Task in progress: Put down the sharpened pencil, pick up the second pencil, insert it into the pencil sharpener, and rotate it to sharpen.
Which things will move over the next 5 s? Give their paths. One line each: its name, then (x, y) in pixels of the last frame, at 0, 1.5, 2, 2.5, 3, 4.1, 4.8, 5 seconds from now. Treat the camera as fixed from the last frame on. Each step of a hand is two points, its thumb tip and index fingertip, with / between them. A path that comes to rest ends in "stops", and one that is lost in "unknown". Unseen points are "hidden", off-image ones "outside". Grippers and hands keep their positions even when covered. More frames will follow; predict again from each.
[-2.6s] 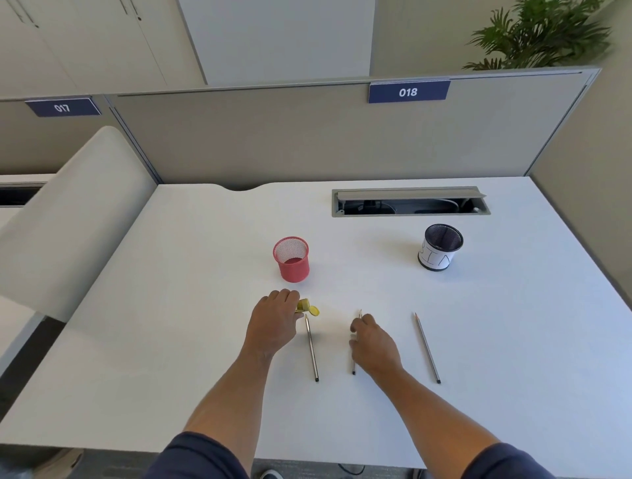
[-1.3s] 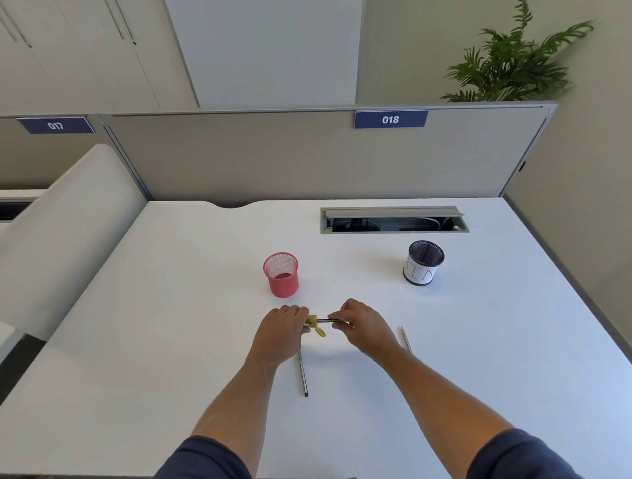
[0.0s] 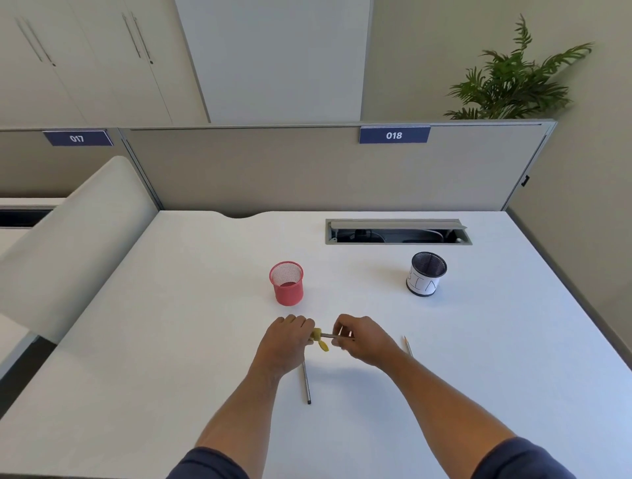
left hand: (302, 351)/(303, 341) (306, 347)/(304, 338) (305, 356)/(307, 341) (309, 355)/(305, 343) (312, 346)/(305, 344) (308, 359)/(304, 344) stops

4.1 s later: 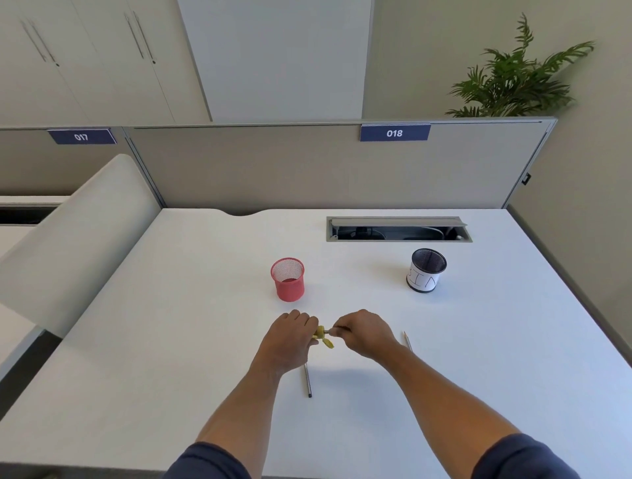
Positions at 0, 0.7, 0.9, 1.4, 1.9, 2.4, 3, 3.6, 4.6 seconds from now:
right hand: (333, 328)/(337, 336) (334, 329)/(338, 333) (335, 333)/(338, 344) (335, 332)/(340, 338) (337, 332)/(339, 335) (336, 339)/(340, 336) (336, 338)/(339, 332) (340, 339)/(341, 334) (338, 330)/(339, 334)

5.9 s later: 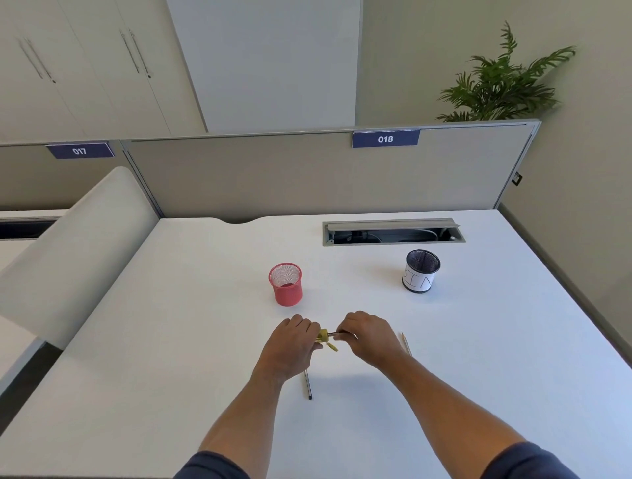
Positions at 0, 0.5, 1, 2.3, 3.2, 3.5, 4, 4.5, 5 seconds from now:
right hand: (337, 334)/(342, 337) (340, 343)/(344, 342) (337, 344)/(338, 339) (336, 332)/(340, 339) (334, 338)/(337, 352) (336, 339)/(341, 338) (331, 346)/(335, 341) (329, 343)/(332, 340) (330, 340)/(333, 340)

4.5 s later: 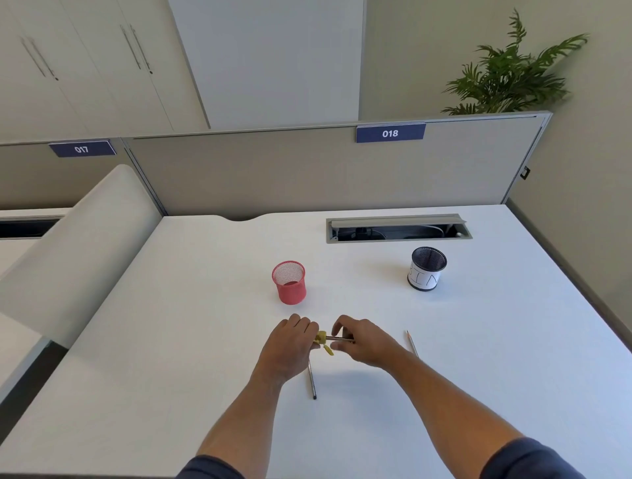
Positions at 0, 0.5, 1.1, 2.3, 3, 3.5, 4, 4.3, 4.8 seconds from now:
striped pencil: (347, 340) (340, 338) (351, 340) (352, 338) (343, 338) (342, 338) (341, 339) (349, 339) (372, 337)
right hand: (333, 343)/(337, 340) (335, 340)/(338, 340) (338, 345)/(341, 338) (339, 335)/(344, 339) (340, 332)/(340, 342) (339, 329)/(339, 339) (338, 328)/(340, 338) (339, 332)/(343, 337) (363, 334)/(368, 339)

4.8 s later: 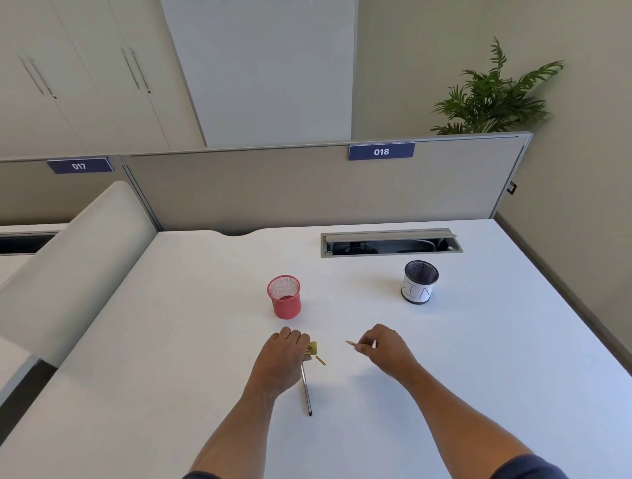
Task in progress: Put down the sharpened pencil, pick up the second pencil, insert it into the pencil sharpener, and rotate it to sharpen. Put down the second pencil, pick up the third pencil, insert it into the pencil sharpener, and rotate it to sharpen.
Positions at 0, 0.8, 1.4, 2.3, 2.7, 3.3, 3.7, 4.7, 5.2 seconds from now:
striped pencil: (365, 347) (402, 388) (397, 374) (386, 344) stops
striped pencil: (305, 383) (305, 383) (305, 383) (335, 375) (353, 359) (345, 360) (344, 358) (340, 349) (339, 353)
right hand: (358, 348)/(363, 353) (405, 377)/(402, 382) (367, 359)/(366, 358) (354, 382)/(348, 379) (368, 371)/(358, 358) (356, 364)/(347, 360) (357, 361)/(346, 358) (343, 356)/(342, 355) (341, 355)/(342, 361)

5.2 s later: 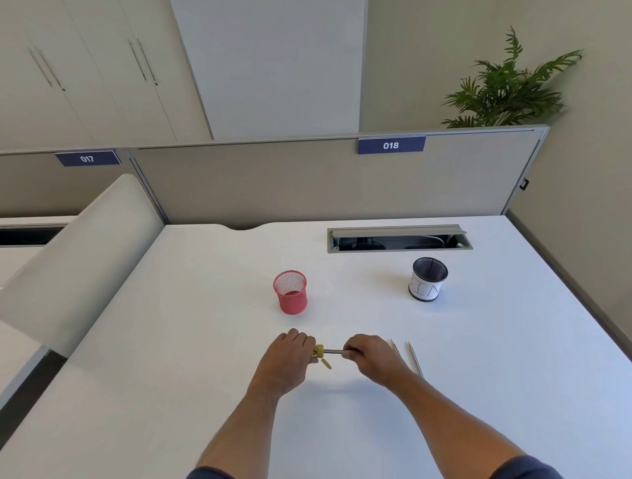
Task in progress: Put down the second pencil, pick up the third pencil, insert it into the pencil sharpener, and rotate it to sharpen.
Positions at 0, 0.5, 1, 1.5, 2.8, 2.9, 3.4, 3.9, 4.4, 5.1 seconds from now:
left hand: (312, 366)/(305, 358) (306, 378)/(304, 364) (310, 368)/(308, 360) (310, 375)/(306, 364) (309, 371)/(310, 364) (311, 371)/(311, 364) (318, 366)/(312, 360) (317, 366)/(315, 361) (320, 364)/(312, 360) (314, 368)/(311, 358)
right hand: (347, 352)/(348, 358) (343, 356)/(345, 363) (340, 360)/(343, 360) (338, 347)/(342, 349) (337, 360)/(341, 371) (337, 358)/(340, 370) (340, 352)/(343, 353) (338, 357)/(343, 368) (340, 351)/(345, 352) (339, 359)/(342, 352)

